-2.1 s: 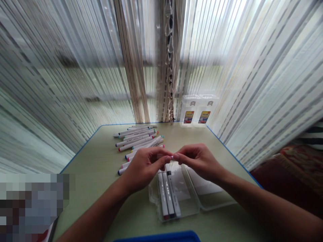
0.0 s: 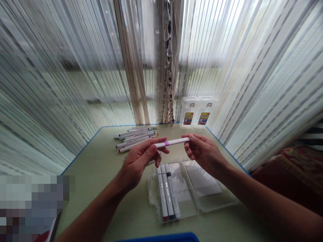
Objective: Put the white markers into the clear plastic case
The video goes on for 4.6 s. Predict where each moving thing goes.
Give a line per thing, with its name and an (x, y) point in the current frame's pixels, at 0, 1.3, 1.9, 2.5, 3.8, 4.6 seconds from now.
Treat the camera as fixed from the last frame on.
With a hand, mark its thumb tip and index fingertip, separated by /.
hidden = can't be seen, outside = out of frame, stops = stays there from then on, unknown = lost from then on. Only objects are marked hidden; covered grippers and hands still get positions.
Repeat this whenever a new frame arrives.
white marker with purple band: (173, 142) (169, 146) (173, 156) (174, 157) (167, 149) (174, 145)
left hand: (157, 147)/(166, 139) (163, 149)/(162, 147) (171, 160)/(167, 158) (172, 160)/(172, 156) (161, 146)/(162, 151) (162, 151)/(167, 142)
right hand: (188, 136)/(184, 138) (186, 140)/(183, 145) (175, 162)/(173, 159) (174, 161)/(173, 160) (186, 146)/(172, 145) (188, 135)/(183, 140)

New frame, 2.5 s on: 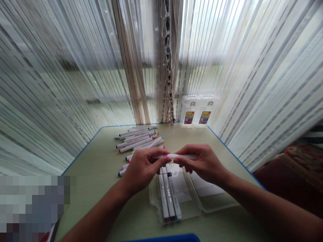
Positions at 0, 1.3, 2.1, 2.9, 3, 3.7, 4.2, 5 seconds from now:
white marker with purple band: (175, 157) (167, 149) (175, 145) (176, 147) (176, 146) (170, 147) (169, 152) (177, 158)
left hand: (173, 161)/(173, 156) (161, 146)/(162, 151) (162, 152)/(167, 142) (162, 154)/(170, 144) (162, 153)/(169, 144) (163, 150)/(163, 150) (169, 154)/(166, 153) (175, 161)/(175, 162)
right hand: (175, 161)/(174, 160) (187, 146)/(172, 144) (189, 134)/(183, 139) (188, 137)/(183, 141) (188, 136)/(183, 141) (188, 139)/(179, 143) (182, 147)/(174, 148) (175, 160)/(176, 159)

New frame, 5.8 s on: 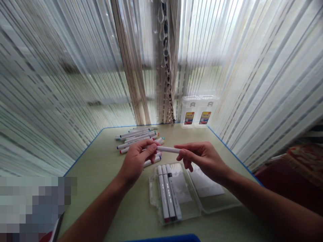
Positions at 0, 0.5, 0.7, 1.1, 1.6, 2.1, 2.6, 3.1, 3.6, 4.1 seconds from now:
white marker with purple band: (166, 149) (167, 145) (169, 143) (173, 142) (173, 144) (170, 145) (170, 149) (175, 158) (178, 160) (175, 153)
left hand: (159, 146)/(161, 148) (152, 141)/(159, 142) (153, 142)/(161, 141) (157, 146)/(165, 140) (160, 147)/(166, 142) (162, 148)/(165, 145) (165, 151)/(164, 150) (173, 161)/(168, 160) (175, 163)/(178, 161) (163, 152)/(170, 151)
right hand: (180, 152)/(172, 149) (186, 144)/(177, 141) (188, 140)/(180, 139) (188, 135)/(183, 138) (188, 136)/(183, 139) (186, 139)/(182, 142) (183, 147)/(178, 150) (174, 162)/(173, 160) (174, 164)/(175, 164) (177, 153)/(173, 153)

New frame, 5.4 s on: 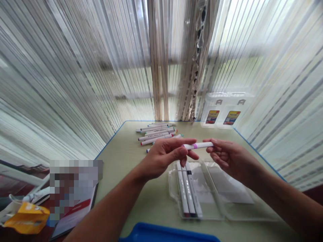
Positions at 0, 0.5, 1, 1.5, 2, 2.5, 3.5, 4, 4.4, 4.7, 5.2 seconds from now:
white marker with purple band: (199, 146) (194, 142) (192, 145) (192, 150) (201, 157) (199, 153) (189, 146) (188, 144) stops
left hand: (187, 151)/(198, 141) (182, 142)/(187, 140) (184, 143)/(184, 144) (193, 151)/(186, 151) (200, 160)/(199, 160) (192, 149)/(194, 155) (177, 135)/(182, 142) (174, 133)/(177, 139) (172, 132)/(174, 136) (174, 133)/(175, 133) (173, 132)/(170, 130)
right hand: (209, 143)/(204, 141) (209, 140)/(204, 140) (207, 143)/(201, 143) (204, 149)/(196, 148) (197, 162)/(195, 159) (199, 155)/(195, 154) (208, 147)/(195, 145) (206, 148)/(194, 145) (203, 151)/(192, 146) (202, 154)/(193, 151) (201, 156)/(194, 156)

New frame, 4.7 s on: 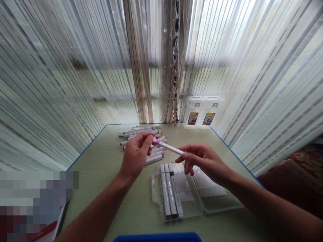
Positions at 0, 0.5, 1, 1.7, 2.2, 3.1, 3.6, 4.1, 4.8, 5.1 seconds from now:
white marker with purple band: (168, 147) (167, 148) (174, 156) (177, 163) (177, 162) (177, 167) (173, 160) (172, 159) (173, 159) (177, 167)
left hand: (155, 137)/(157, 137) (155, 136)/(153, 133) (162, 141)/(162, 139) (172, 152)/(169, 142) (178, 166)/(179, 158) (180, 175)/(184, 164) (165, 143)/(162, 139) (169, 145)/(168, 150) (172, 148)/(170, 156) (172, 148)/(170, 149)
right hand: (181, 155)/(174, 153) (181, 158)/(175, 158) (180, 161)/(173, 159) (179, 171)/(170, 159) (179, 170)/(174, 165) (178, 168)/(175, 166) (181, 169)/(169, 150) (190, 173)/(171, 155) (193, 173)/(173, 155) (185, 167)/(170, 156)

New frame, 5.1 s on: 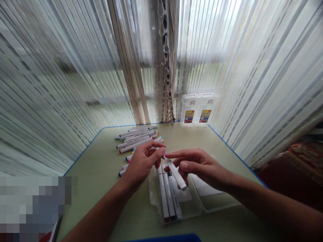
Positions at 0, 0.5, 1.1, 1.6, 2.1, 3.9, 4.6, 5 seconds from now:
white marker with purple band: (173, 168) (175, 168) (179, 167) (180, 178) (178, 179) (180, 189) stops
left hand: (167, 149)/(166, 149) (178, 169)/(175, 158) (163, 148)/(159, 140) (170, 161)/(169, 157) (188, 216)/(185, 204) (187, 218)/(181, 217) unknown
right hand: (180, 168)/(165, 158) (176, 175)/(168, 147) (179, 165)/(174, 135) (174, 163)/(170, 151) (173, 168)/(172, 156) (175, 177)/(172, 166) stops

